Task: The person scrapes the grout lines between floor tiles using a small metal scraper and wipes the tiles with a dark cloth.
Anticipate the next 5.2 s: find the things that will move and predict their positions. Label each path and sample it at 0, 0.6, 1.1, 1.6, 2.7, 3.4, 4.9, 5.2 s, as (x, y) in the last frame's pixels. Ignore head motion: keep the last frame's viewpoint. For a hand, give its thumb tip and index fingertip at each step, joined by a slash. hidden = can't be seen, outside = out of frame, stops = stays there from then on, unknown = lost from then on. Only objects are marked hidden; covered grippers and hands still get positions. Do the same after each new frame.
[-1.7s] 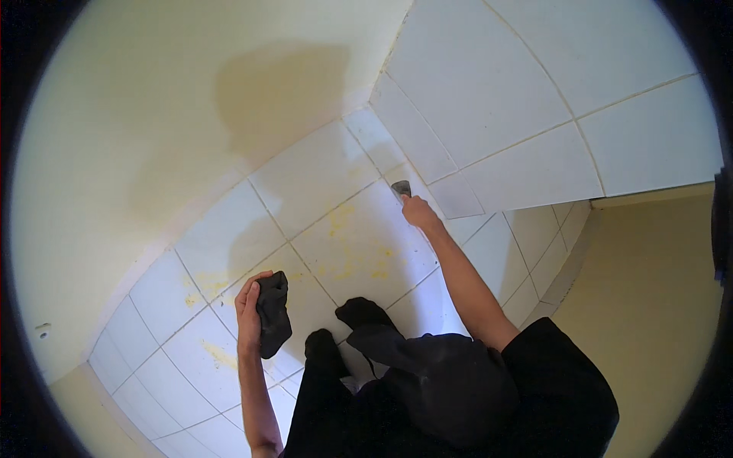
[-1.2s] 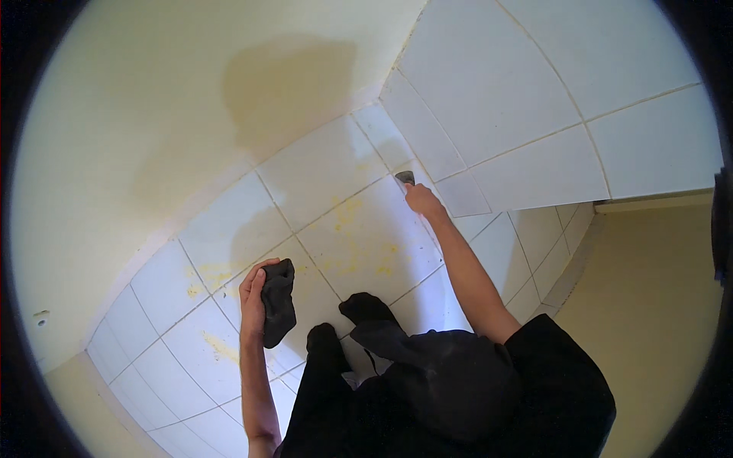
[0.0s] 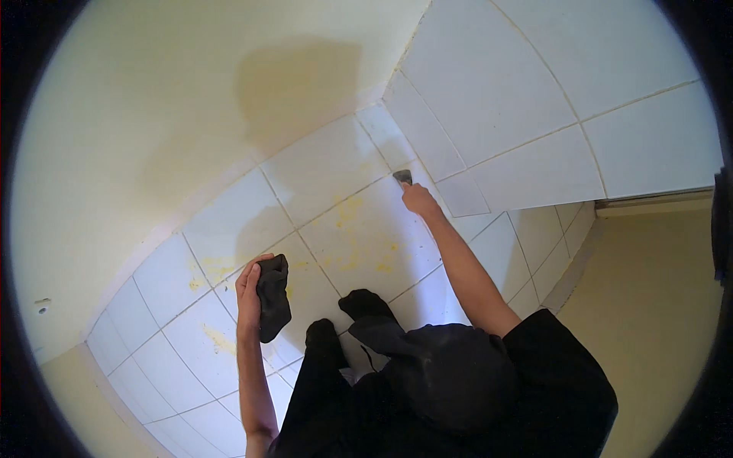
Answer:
small metal scraper: (403, 177) (407, 172) (410, 175) (410, 140) (424, 161) (430, 192) (408, 176) (409, 175)
right hand: (403, 187)/(409, 193) (411, 184)/(410, 182) (407, 183)/(415, 186) (405, 148)/(418, 165) (422, 173)/(433, 181) (429, 194)/(440, 201) (412, 191)/(415, 195) (409, 188)/(415, 194)

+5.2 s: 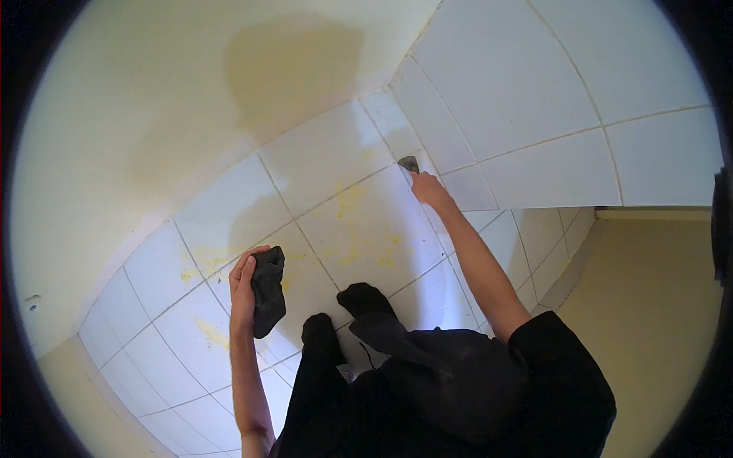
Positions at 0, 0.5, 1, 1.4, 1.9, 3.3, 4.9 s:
small metal scraper: (410, 165) (409, 173) (409, 177) (415, 175) (419, 162) (424, 191) (425, 180)
right hand: (410, 179)/(416, 185) (411, 185)/(414, 188) (415, 186)/(418, 190) (417, 186)/(421, 191) (417, 179)/(419, 180) (425, 204)/(425, 205) (426, 191)/(431, 169)

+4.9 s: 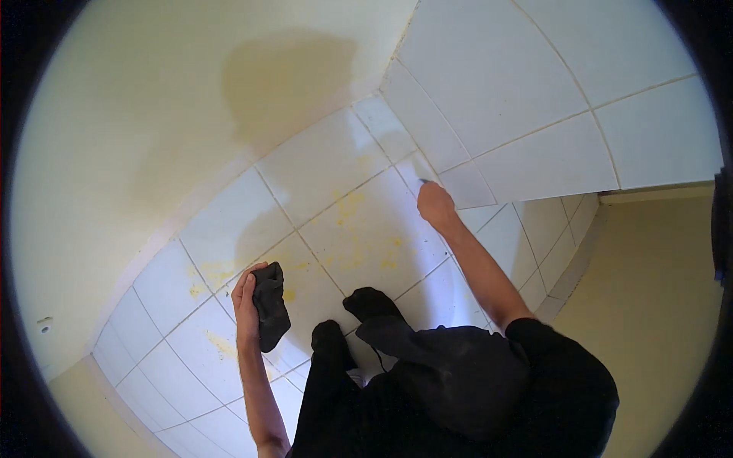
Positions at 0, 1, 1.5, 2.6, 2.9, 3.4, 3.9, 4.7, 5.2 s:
small metal scraper: (424, 181) (432, 187) (437, 188) (401, 182) (395, 179) (392, 183) (390, 176) (390, 168) (389, 179)
dark cloth: (270, 306) (272, 305) (275, 305) (276, 297) (280, 294) (288, 288) (292, 284) (302, 260) (304, 267)
right hand: (426, 192)/(429, 170) (436, 214)/(440, 189) (444, 221)/(444, 195) (408, 195)/(413, 197) (399, 188)/(408, 197) (398, 195)/(401, 198) (395, 195)/(398, 198) (397, 188)/(400, 189) (396, 203)/(402, 198)

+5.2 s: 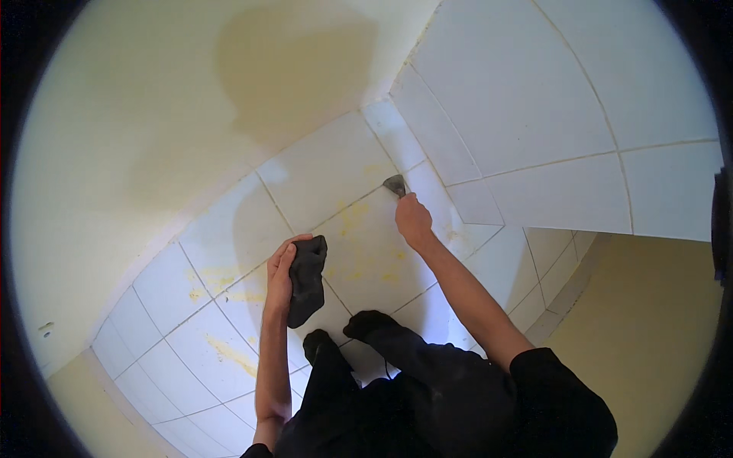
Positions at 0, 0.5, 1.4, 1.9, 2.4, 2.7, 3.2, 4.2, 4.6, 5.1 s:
small metal scraper: (396, 185) (397, 189) (398, 187) (402, 194) (391, 179) (395, 181) (374, 165) (377, 175) (367, 168) (376, 177)
dark cloth: (307, 281) (299, 292) (298, 290) (310, 286) (296, 294) stops
left hand: (293, 242)/(311, 237) (279, 255)/(299, 247) (284, 252)/(301, 244) (294, 252)/(311, 246) (284, 257)/(301, 250) (284, 257)/(301, 249) (282, 257)/(300, 249) (289, 256)/(306, 249) (291, 256)/(308, 250) (285, 258)/(302, 250)
right hand: (402, 210)/(408, 205) (401, 207)/(406, 207) (404, 205)/(408, 204) (398, 211)/(406, 211) (398, 193)/(406, 202) (404, 183)/(410, 194) (370, 174)/(389, 184) (373, 183)/(387, 193) (363, 178)/(378, 187) (372, 183)/(386, 192)

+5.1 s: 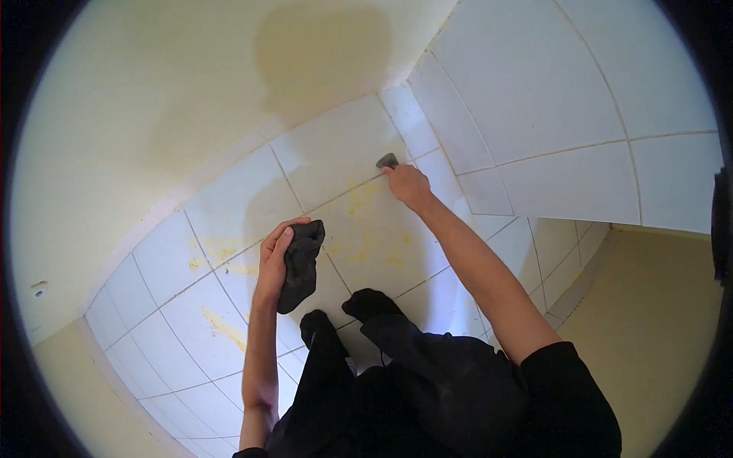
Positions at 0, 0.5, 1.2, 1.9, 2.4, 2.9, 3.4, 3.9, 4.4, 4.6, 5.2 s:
small metal scraper: (388, 161) (393, 160) (387, 165) (388, 161) (393, 153) (400, 158) (401, 154) (395, 154) (399, 156) (395, 154) (398, 146)
right hand: (384, 167)/(398, 178) (389, 164)/(400, 179) (383, 168)/(395, 182) (383, 166)/(392, 178) (387, 164)/(395, 175) (399, 166)/(402, 171) (395, 162)/(404, 172) (391, 164)/(400, 173) (393, 164)/(403, 172) (392, 162)/(402, 171) (394, 155)/(405, 168)

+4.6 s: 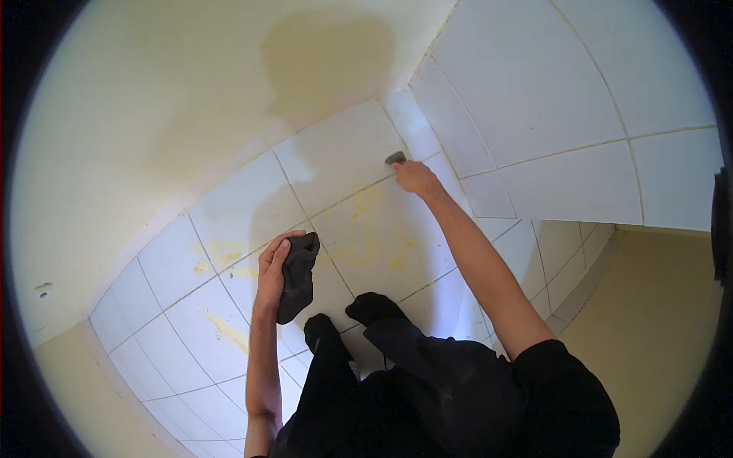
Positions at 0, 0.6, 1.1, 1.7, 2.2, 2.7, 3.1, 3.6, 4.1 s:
right hand: (393, 167)/(403, 176) (395, 160)/(406, 172) (399, 169)/(408, 179) (402, 165)/(411, 179) (403, 169)/(410, 182) (400, 162)/(405, 173) (401, 158)/(414, 168) (412, 148)/(421, 152) (414, 144)/(423, 146)

